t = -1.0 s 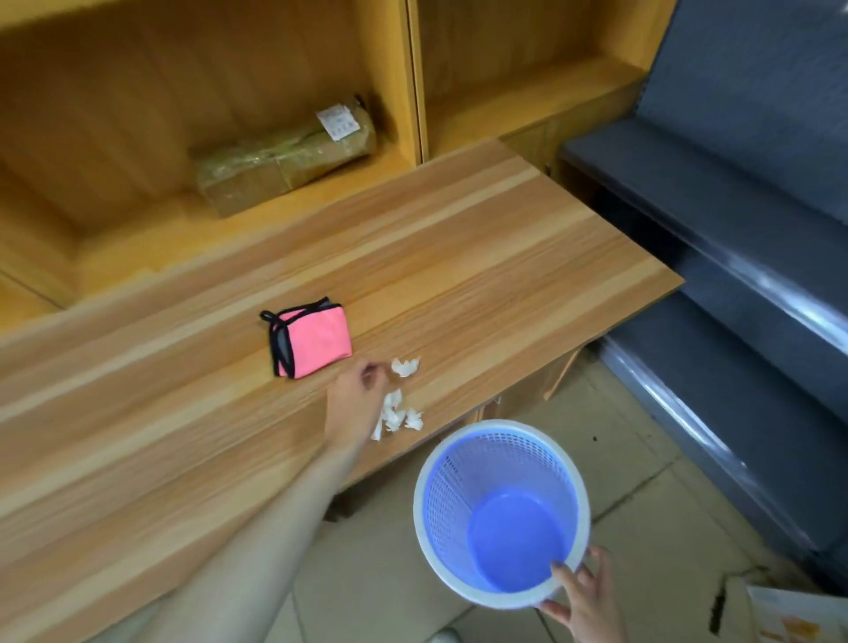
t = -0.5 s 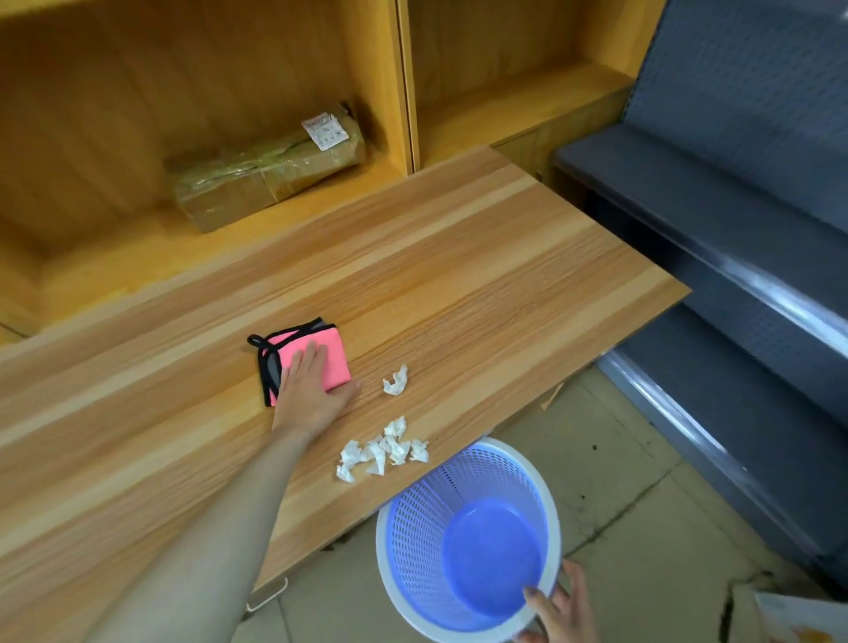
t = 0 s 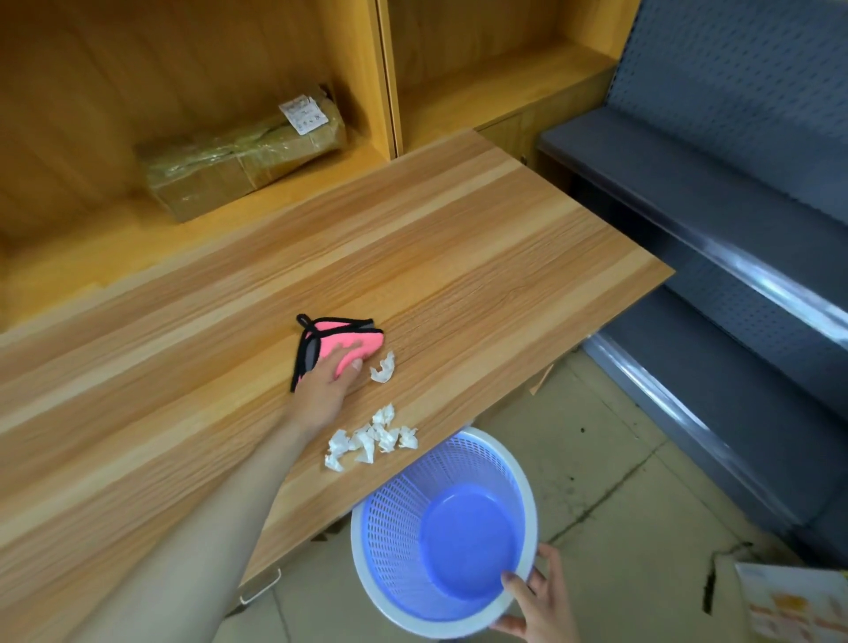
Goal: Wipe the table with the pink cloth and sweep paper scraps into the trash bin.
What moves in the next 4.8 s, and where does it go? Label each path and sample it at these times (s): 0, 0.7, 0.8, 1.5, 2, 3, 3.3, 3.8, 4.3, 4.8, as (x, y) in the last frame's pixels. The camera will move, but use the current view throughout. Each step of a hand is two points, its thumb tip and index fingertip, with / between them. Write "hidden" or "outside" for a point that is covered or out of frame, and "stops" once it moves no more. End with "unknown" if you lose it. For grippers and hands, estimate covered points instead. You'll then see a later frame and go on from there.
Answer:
pink cloth with black trim: (339, 349) (420, 426) (398, 414) (324, 432) (375, 442) (287, 356) (300, 360) stops
blue plastic trash bin: (445, 533) (429, 539) (426, 541) (421, 541) (425, 543) (441, 522) (477, 519) (594, 530) (604, 537) (574, 533)
white crumpled paper scraps: (372, 436) (384, 491) (366, 488) (368, 485) (431, 536) (451, 513) (483, 515) (606, 523) (611, 514) (574, 512)
left hand: (359, 358)/(366, 341) (414, 435)/(436, 428) (388, 405)/(408, 396) (333, 448)/(353, 424) (375, 462)/(398, 439) (315, 352)/(309, 339) (385, 345)/(364, 320) (543, 493)/(560, 477) (555, 512)/(558, 503) (547, 531)/(546, 509)
right hand: (499, 587)/(521, 557) (484, 594)/(502, 566) (481, 599)/(498, 570) (472, 594)/(488, 569) (471, 593)/(488, 567) (485, 566)/(504, 543) (526, 569)/(548, 549) (662, 585)/(684, 569) (685, 596)/(697, 588) (622, 582)/(640, 579)

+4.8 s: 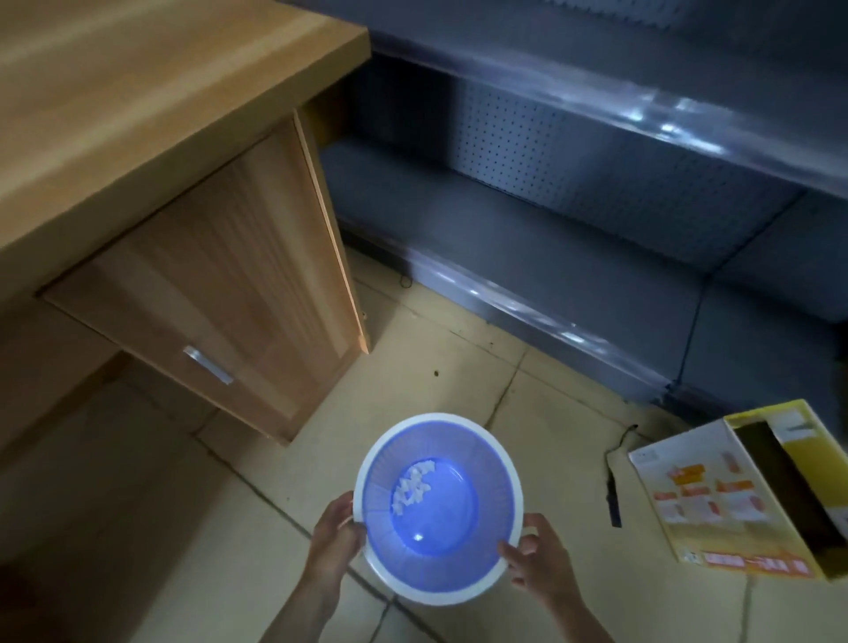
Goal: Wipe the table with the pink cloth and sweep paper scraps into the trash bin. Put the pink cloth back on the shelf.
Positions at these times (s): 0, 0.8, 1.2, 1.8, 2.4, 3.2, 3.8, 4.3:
blue plastic trash bin: (437, 509) (423, 491) (423, 491) (423, 491) hidden hidden hidden hidden
white crumpled paper scraps: (412, 487) (393, 499) (393, 499) hidden hidden hidden hidden hidden
left hand: (364, 541)/(367, 502) (208, 502)/(200, 469) unknown
right hand: (498, 555)/(519, 538) (462, 500)/(472, 452) outside unknown

